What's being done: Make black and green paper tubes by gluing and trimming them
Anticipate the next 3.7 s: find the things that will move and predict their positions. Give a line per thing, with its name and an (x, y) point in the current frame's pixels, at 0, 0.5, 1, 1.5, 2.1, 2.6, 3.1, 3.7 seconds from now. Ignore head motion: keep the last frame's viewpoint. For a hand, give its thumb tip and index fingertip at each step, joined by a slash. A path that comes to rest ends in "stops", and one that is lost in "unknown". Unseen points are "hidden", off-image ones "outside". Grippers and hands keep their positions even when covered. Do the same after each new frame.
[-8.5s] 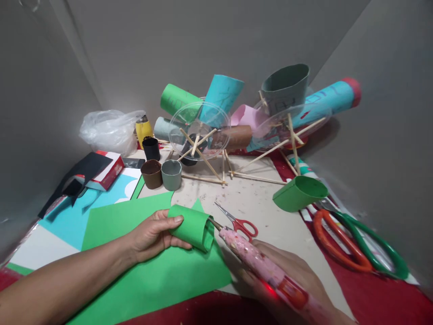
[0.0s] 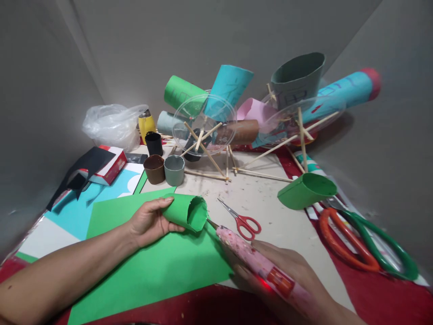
pink hot glue gun: (262, 265) (260, 269) (260, 275) (260, 277) (261, 274) (261, 273) (262, 266) (260, 281)
right hand: (235, 268)/(248, 278) (234, 272)/(252, 282) (239, 276)/(256, 291) (240, 279)/(244, 288) (240, 277)/(250, 289) (242, 276)/(255, 292) (236, 266)/(252, 278) (244, 284)/(250, 300)

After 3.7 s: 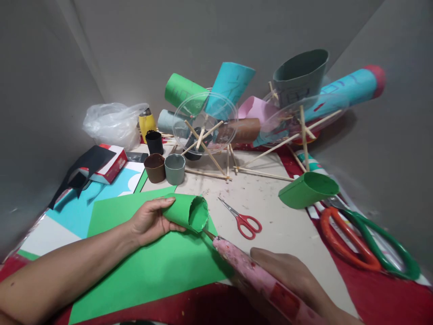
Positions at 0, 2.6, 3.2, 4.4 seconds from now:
green paper tube: (186, 212) (186, 210) (191, 218) (192, 222)
left hand: (175, 201)/(182, 203) (184, 203)/(182, 202) (187, 209)/(186, 209) (188, 211)/(189, 212)

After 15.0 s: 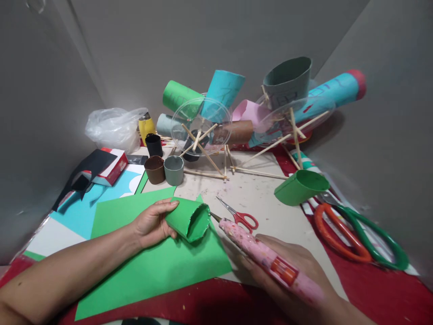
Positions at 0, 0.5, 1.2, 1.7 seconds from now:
green paper tube: (188, 219) (189, 220) (102, 231) (111, 251)
pink hot glue gun: hidden hidden (265, 248) (277, 261)
left hand: (179, 205)/(181, 206) (179, 204)/(181, 206) (86, 218)/(96, 225) (105, 248)/(110, 255)

